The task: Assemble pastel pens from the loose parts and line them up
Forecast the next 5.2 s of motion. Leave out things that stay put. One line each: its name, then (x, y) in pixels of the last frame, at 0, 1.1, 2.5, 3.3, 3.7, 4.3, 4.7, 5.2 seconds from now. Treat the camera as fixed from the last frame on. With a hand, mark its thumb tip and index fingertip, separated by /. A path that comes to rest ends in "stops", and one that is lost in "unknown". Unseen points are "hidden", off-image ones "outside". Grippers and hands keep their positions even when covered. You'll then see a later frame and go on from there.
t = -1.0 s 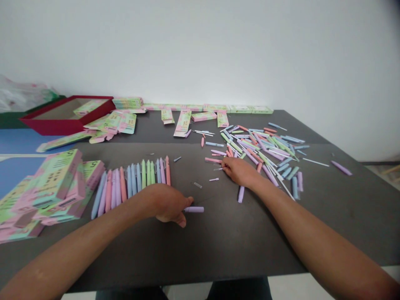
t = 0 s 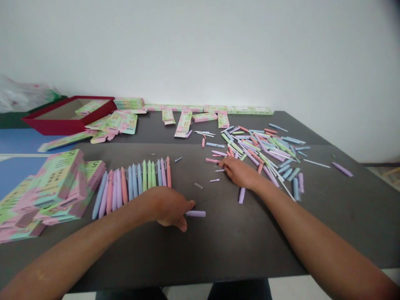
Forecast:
small lilac pen plunger: (220, 171) (217, 173) (218, 173) (223, 171) (232, 169) (222, 168) (224, 161) (213, 172)
right hand: (227, 168)/(220, 167) (224, 175)/(210, 172) (224, 176)/(213, 170) (228, 171)/(226, 173) (237, 171)/(230, 166) (223, 168)/(221, 168) (227, 163)/(226, 164) (216, 173)/(215, 174)

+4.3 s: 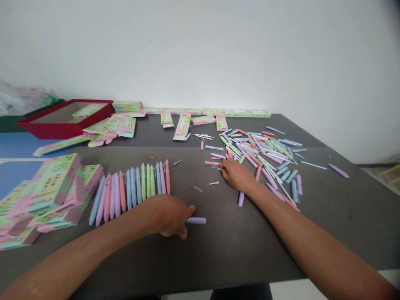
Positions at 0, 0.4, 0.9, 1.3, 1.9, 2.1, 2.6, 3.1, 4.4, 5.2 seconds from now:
purple pen barrel: (196, 220) (196, 220) (196, 220) (195, 220) (196, 221) (196, 222) (195, 220) (193, 211) (195, 212) (196, 214)
small lilac pen plunger: (221, 170) (223, 164) (212, 175) (220, 169) (220, 173) (223, 174) (214, 183) (214, 184) (216, 179) (216, 176)
small lilac pen plunger: (214, 183) (214, 183) (214, 183) (214, 183) (211, 189) (206, 193) stops
left hand: (185, 238)/(194, 208) (184, 238)/(194, 208) (184, 238)/(194, 207) (183, 237)/(194, 208) (183, 238)/(194, 208) (182, 237)/(194, 208) (181, 236)/(194, 208) (182, 227)/(190, 202) (185, 231)/(191, 201) (185, 230)/(192, 200)
right hand: (222, 170)/(220, 170) (226, 166)/(225, 167) (216, 175)/(215, 176) (227, 169)/(226, 171) (224, 175)/(222, 175) (230, 173)/(224, 167) (218, 185)/(218, 187) (218, 186)/(219, 187) (220, 179)/(221, 182) (221, 175)/(221, 177)

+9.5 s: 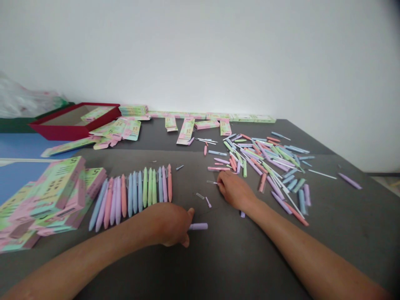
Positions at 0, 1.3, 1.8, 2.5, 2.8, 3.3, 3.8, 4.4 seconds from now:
small lilac pen plunger: (216, 183) hidden (214, 178) (222, 173) (222, 172) (223, 175) stops
right hand: (220, 183)/(219, 184) (215, 184)/(214, 185) (219, 182)/(218, 182) (222, 177)/(221, 166) (224, 176)/(219, 166) (224, 178)/(220, 168) (226, 174)/(220, 169) (226, 174)/(222, 169)

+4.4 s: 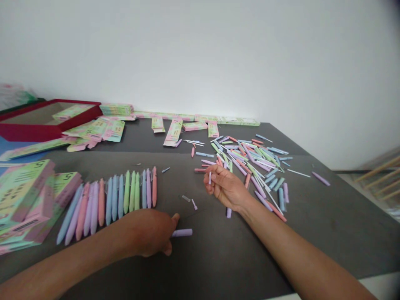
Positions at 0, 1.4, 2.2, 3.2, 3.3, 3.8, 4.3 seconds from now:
small lilac pen plunger: (210, 178) (210, 179) (216, 178) stops
right hand: (211, 176)/(208, 171) (212, 176)/(208, 172) (217, 172)/(217, 176) (217, 170)/(213, 171) (219, 167)/(214, 171) (216, 173)/(214, 171) (217, 173)/(215, 171)

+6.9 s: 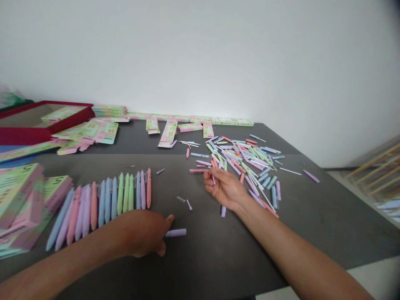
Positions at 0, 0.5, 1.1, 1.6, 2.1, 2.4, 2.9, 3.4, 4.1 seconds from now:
purple pen barrel: (176, 232) (176, 233) (175, 233) (176, 233) (176, 234) (177, 232) (176, 231) (170, 211) (160, 192)
left hand: (159, 251)/(174, 215) (158, 251)/(174, 216) (159, 252)/(175, 215) (159, 252)/(174, 215) (158, 252)/(174, 215) (160, 254)/(175, 215) (161, 251)/(175, 215) (156, 230)/(164, 206) (148, 210)/(158, 190)
right hand: (211, 171)/(212, 174) (211, 172)/(208, 173) (211, 178)/(212, 172) (211, 176)/(212, 172) (211, 175)/(213, 171) (211, 175)/(212, 173) (212, 170)/(210, 172) (211, 186)/(203, 174) (213, 181)/(213, 169)

